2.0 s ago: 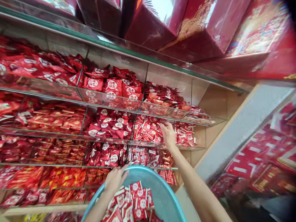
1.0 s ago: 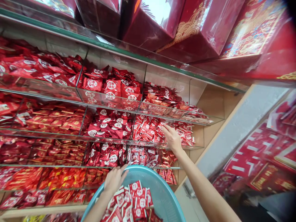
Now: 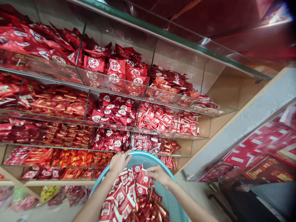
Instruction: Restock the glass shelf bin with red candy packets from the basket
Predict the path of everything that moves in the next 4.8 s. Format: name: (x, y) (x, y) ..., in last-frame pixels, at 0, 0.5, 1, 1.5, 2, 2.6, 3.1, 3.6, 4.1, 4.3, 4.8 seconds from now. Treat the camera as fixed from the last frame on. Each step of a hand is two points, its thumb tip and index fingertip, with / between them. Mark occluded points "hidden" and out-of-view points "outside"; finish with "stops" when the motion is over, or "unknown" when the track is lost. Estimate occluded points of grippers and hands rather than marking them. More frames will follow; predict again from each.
turquoise plastic basket: (138, 189) (138, 190) (138, 189) (138, 185) (138, 182) (138, 181) (138, 182) (138, 189) (138, 190) (138, 188) (137, 184)
red and white candy packet: hidden hidden hidden hidden hidden (168, 119) (173, 122) (168, 130) (141, 177) (139, 179) (137, 182)
right hand: (144, 172)/(144, 177) (142, 174)/(142, 179) (157, 176)/(156, 181) (157, 151)/(155, 153) (167, 127)/(166, 125) (167, 123)/(166, 123) (174, 121)/(172, 120) (170, 133)/(171, 132) (147, 173)/(147, 174) (144, 175)/(144, 176) (162, 130)/(162, 129)

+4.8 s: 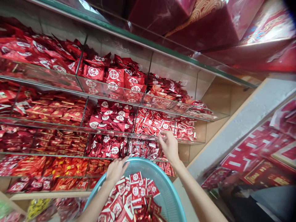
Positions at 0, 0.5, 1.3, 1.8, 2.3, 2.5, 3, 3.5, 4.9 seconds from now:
turquoise plastic basket: (136, 194) (136, 191) (136, 194) (135, 195) (135, 191) (134, 187) (134, 185) (134, 186) (135, 187)
red and white candy packet: (164, 128) (164, 127) (158, 150) (144, 177) stops
right hand: (160, 136)/(159, 135) (163, 127)/(161, 128) (166, 152)/(166, 153) (150, 177)/(152, 179) (152, 181)/(152, 180) (154, 180)/(152, 181) (157, 163)/(156, 165) (165, 133)/(164, 131) (165, 130)/(165, 135)

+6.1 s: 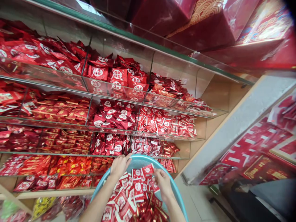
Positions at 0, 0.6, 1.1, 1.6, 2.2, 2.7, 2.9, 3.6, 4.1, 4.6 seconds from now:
turquoise plastic basket: (139, 192) (138, 185) (138, 184) (139, 186) (138, 192) (138, 190) (138, 188) (138, 187) (139, 190) (139, 191)
red and white candy packet: (148, 170) (141, 171) (141, 171) (141, 171) hidden hidden hidden hidden hidden hidden
red and white candy packet: hidden hidden (163, 128) (166, 127) (150, 172) (149, 174) hidden hidden hidden hidden
red and white candy packet: hidden hidden hidden hidden hidden hidden hidden (162, 129) (166, 131) (151, 175)
right hand: (155, 168)/(156, 175) (155, 159)/(154, 163) (161, 128)/(160, 127) (170, 125)/(167, 124) (155, 168)/(155, 173) (156, 175)/(157, 179) (163, 151)/(162, 154) (160, 129)/(165, 130) (168, 132)/(175, 127) (148, 173)/(151, 172)

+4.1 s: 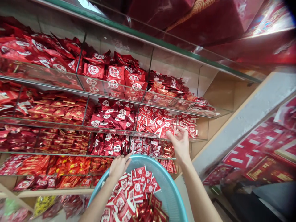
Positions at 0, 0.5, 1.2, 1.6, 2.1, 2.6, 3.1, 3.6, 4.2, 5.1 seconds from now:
red and white candy packet: (166, 131) (150, 176) hidden hidden hidden hidden hidden hidden hidden hidden
red and white candy packet: hidden hidden hidden (155, 124) (150, 121) (153, 145) (150, 179) hidden hidden hidden
red and white candy packet: hidden hidden hidden hidden hidden hidden hidden hidden (148, 128) (148, 171)
right hand: (168, 133)/(176, 127) (147, 174)/(150, 173) (152, 163)/(153, 159) (154, 128)/(153, 120) (150, 126)/(148, 117) (154, 151)/(154, 141) (150, 185)/(147, 177) (154, 149)/(153, 143) (147, 128)/(145, 127) (150, 168)/(148, 169)

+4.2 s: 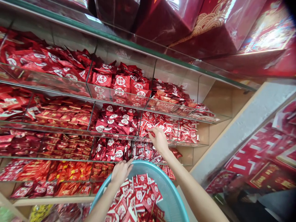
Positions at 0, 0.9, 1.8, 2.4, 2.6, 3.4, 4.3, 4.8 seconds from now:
red and white candy packet: (151, 133) (151, 178) hidden hidden hidden hidden hidden hidden
red and white candy packet: hidden hidden (154, 131) (150, 129) (152, 128) (148, 183) hidden hidden
right hand: (150, 133)/(148, 132) (153, 174)/(151, 175) (153, 134)/(153, 129) (152, 129)/(150, 125) (155, 128)/(153, 125) (152, 181)/(155, 191) (165, 139)/(165, 135) (158, 123)/(159, 118)

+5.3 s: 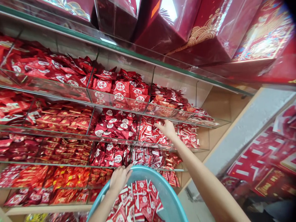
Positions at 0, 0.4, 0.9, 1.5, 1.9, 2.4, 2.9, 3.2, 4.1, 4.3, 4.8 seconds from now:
turquoise plastic basket: (139, 198) (139, 199) (139, 198) (139, 201) (140, 207) (139, 207) (139, 204) (139, 203) (138, 199) stops
red and white candy packet: hidden (150, 128) (152, 136) (154, 133) (148, 165) (139, 189) (137, 184) (136, 185) hidden hidden hidden
right hand: (155, 124)/(159, 122) (148, 130)/(151, 124) (151, 141)/(148, 132) (152, 138)/(151, 128) (147, 173)/(146, 160) (141, 197)/(136, 184) (139, 189)/(136, 176) (145, 153)/(144, 149) (155, 131)/(154, 124) (158, 134)/(155, 125) (151, 133)/(154, 128)

